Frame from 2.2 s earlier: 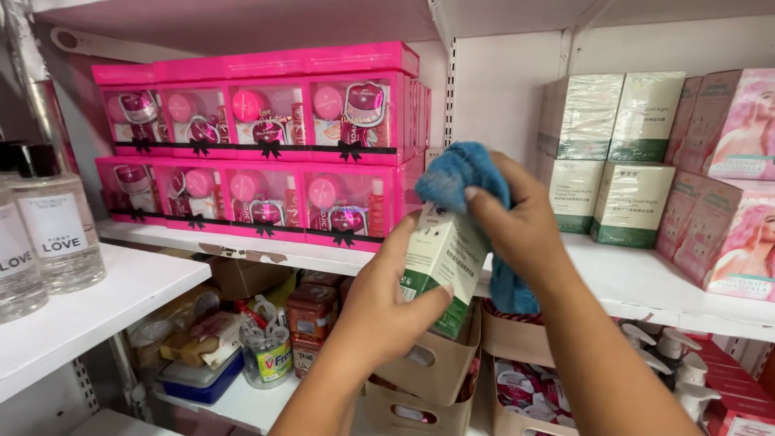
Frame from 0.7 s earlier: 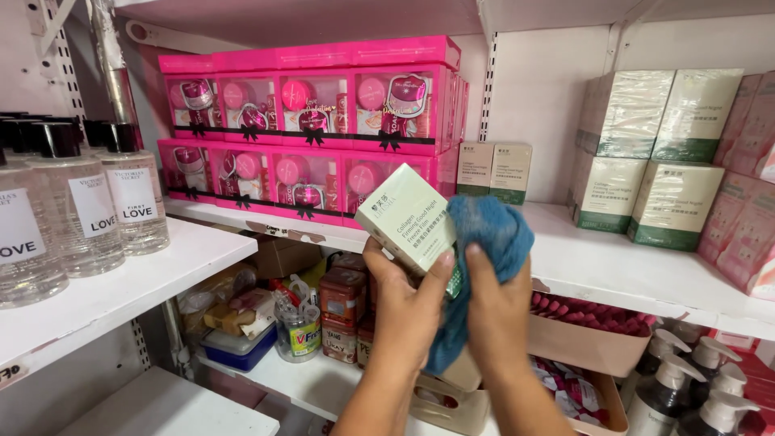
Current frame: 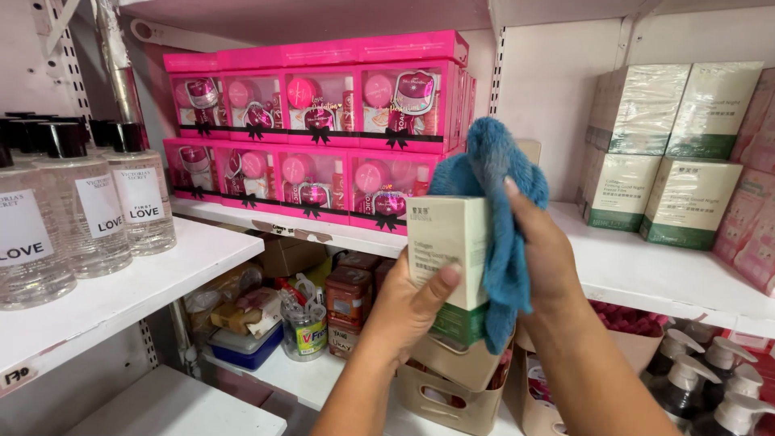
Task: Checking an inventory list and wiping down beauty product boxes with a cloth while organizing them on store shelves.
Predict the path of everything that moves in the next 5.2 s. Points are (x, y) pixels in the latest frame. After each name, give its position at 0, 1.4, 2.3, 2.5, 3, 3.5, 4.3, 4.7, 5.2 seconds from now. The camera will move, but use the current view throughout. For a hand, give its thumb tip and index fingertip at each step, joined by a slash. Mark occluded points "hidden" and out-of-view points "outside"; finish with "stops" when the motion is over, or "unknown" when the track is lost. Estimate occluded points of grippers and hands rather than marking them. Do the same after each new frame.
blue cleaning cloth: (499, 206) (662, 223) stops
cream and green collagen box: (448, 266) (523, 169) (513, 102) (500, 109) (495, 112) (496, 113) (491, 116) stops
left hand: (455, 268)/(447, 235) (551, 165)/(502, 164) (518, 191)/(491, 157) (514, 196)/(490, 158) (516, 202)/(491, 158) (506, 205)/(486, 159) (503, 200)/(478, 152) (498, 199)/(477, 151) (496, 193)/(473, 148)
right hand: (511, 182)/(475, 181) (571, 166)/(556, 158) (517, 118)/(539, 98) (508, 121)/(525, 105) (502, 126)/(520, 118) (504, 136)/(524, 123) (496, 143)/(511, 134) (493, 142)/(506, 136) (509, 138)/(520, 128)

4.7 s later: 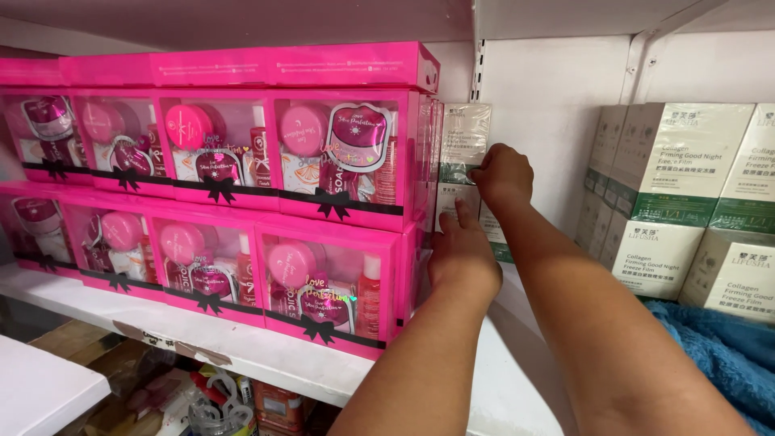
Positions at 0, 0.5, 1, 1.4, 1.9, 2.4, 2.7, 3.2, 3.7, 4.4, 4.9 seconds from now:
blue cleaning cloth: (721, 351) (721, 351) (721, 351) (668, 328) outside outside outside (707, 348) (643, 281) (539, 304) (556, 357)
cream and green collagen box: (733, 272) (733, 272) (733, 272) (733, 272) (733, 272) (736, 234) (711, 239) (627, 316) (547, 326) (509, 307) (518, 318)
left hand: (482, 267)/(452, 197) (477, 257)/(446, 192) (502, 274)/(472, 203) (591, 321)/(563, 239) (653, 290)/(640, 247) (740, 271)/(678, 252) (726, 279)/(674, 237) (609, 316)/(552, 285) (581, 404)/(526, 283) (551, 370)/(507, 279) (534, 327)/(489, 259)
right hand: (469, 178)/(485, 171) (491, 176)/(504, 164) (508, 254)/(512, 209) (646, 372)/(634, 277) outside outside outside (752, 413)/(737, 328) (591, 302)/(622, 246) (528, 270)/(547, 229) (593, 276)/(570, 258)

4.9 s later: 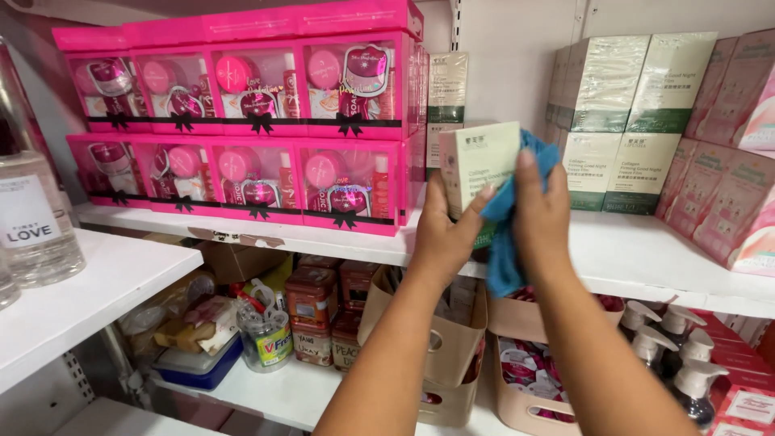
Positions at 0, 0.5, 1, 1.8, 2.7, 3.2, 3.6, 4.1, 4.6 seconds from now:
blue cleaning cloth: (511, 218) (491, 212) (481, 224) (366, 283) (361, 271) (430, 249) (309, 273) (358, 214) (569, 214)
cream and green collagen box: (482, 182) (439, 220) (411, 286) (291, 241) (243, 255) (307, 306) (280, 326) (343, 326) (446, 182)
left hand: (494, 193)/(467, 161) (469, 232)/(435, 203) (418, 262)/(406, 212) (274, 239)/(285, 213) (262, 254)/(249, 233) (339, 285)/(285, 259) (342, 306)/(280, 224) (390, 307)/(340, 220) (452, 189)/(391, 124)
right hand: (529, 158)/(520, 156) (485, 190)/(496, 162) (499, 176)/(476, 161) (377, 282)/(397, 214) (358, 277)/(360, 239) (428, 231)/(427, 208) (316, 263)/(320, 194) (376, 217)/(383, 168) (549, 183)/(558, 154)

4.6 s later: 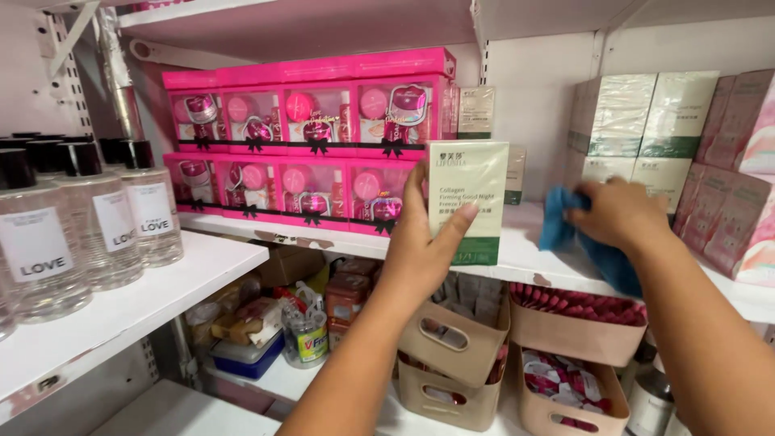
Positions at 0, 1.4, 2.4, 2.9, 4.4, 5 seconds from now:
blue cleaning cloth: (581, 236) (565, 243) (565, 243) (565, 243) (665, 163) (663, 169)
cream and green collagen box: (466, 201) (523, 112) (521, 124) (512, 112) stops
cream and green collagen box: (620, 115) (620, 115) (620, 115) (620, 115) (634, 104) (628, 101)
left hand: (473, 207)/(426, 157) (508, 185)/(493, 151) (513, 205)/(496, 161) (512, 204)/(490, 174) (633, 141)/(587, 135) (610, 124)/(577, 121)
right hand: (564, 208)/(573, 183) (524, 128)/(550, 108) (529, 143)/(548, 131) (490, 171)/(495, 157) (658, 168)/(712, 123) (658, 164)/(706, 135)

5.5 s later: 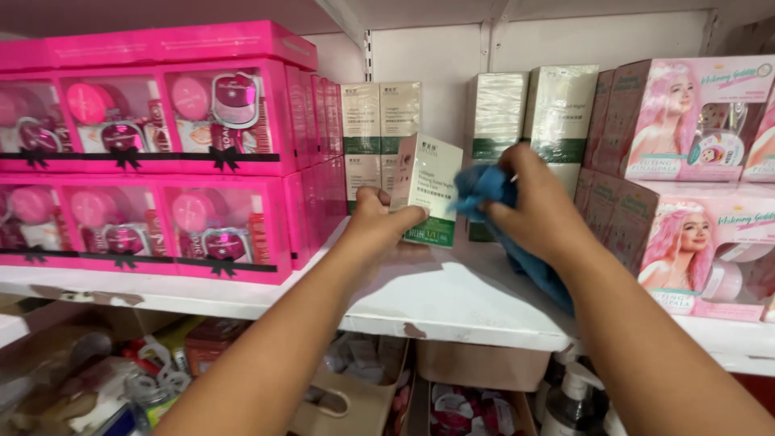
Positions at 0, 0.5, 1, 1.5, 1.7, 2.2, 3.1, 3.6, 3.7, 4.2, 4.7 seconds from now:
blue cleaning cloth: (503, 212) (354, 220) (340, 230) (331, 221) (388, 218) (396, 222) (273, 325) (366, 298) (342, 316) (371, 303) (532, 259)
cream and green collagen box: (427, 190) (382, 306) (354, 310) (322, 288) (319, 262) (333, 190) (188, 230) (255, 256) (243, 244) (288, 240) (373, 201)
left hand: (426, 209)/(395, 194) (401, 282)/(406, 238) (371, 324)/(372, 245) (360, 298)/(347, 243) (337, 264)/(336, 226) (367, 218)/(329, 201) (226, 241)/(204, 222) (259, 266)/(279, 234) (242, 244)/(265, 228) (299, 245)/(294, 215) (386, 209)/(350, 203)
right hand: (486, 210)/(501, 166) (354, 237)/(331, 196) (352, 240)/(344, 184) (365, 224)/(348, 170) (404, 181)/(399, 144) (397, 228)/(418, 187) (306, 292)/(321, 234) (360, 215)/(326, 218) (356, 240)/(318, 242) (380, 211)/(362, 192) (503, 206)/(503, 167)

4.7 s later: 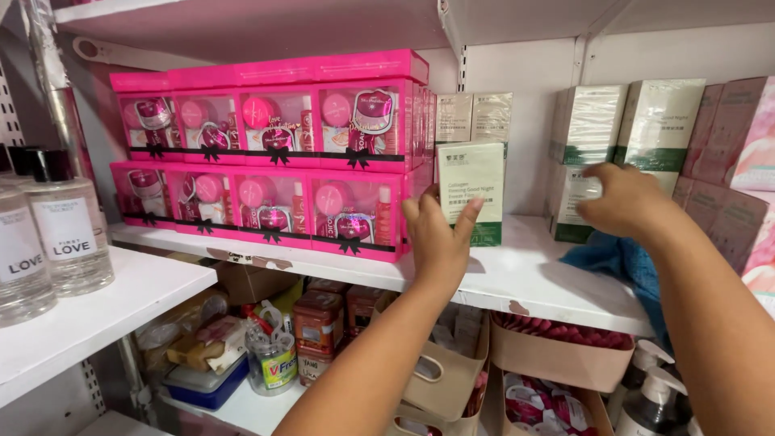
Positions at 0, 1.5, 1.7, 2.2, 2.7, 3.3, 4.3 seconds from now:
blue cleaning cloth: (618, 260) (618, 260) (618, 260) (618, 260) (618, 260) (618, 260) (668, 223)
cream and green collagen box: (470, 194) (449, 180) stops
cream and green collagen box: (576, 206) (576, 206) (576, 206) (576, 206) (576, 206) (576, 206) (597, 194)
left hand: (480, 202)/(445, 195) (467, 231)/(456, 209) (463, 229)/(453, 210) (465, 231)/(447, 203) (468, 232)/(448, 201) (466, 233)/(458, 199) (576, 207)/(567, 153)
right hand: (586, 206)/(587, 170) (459, 211)/(467, 210) (455, 208)/(452, 182) (447, 219)/(442, 188) (451, 207)/(477, 189) (495, 213)/(503, 186) (635, 203)/(650, 171)

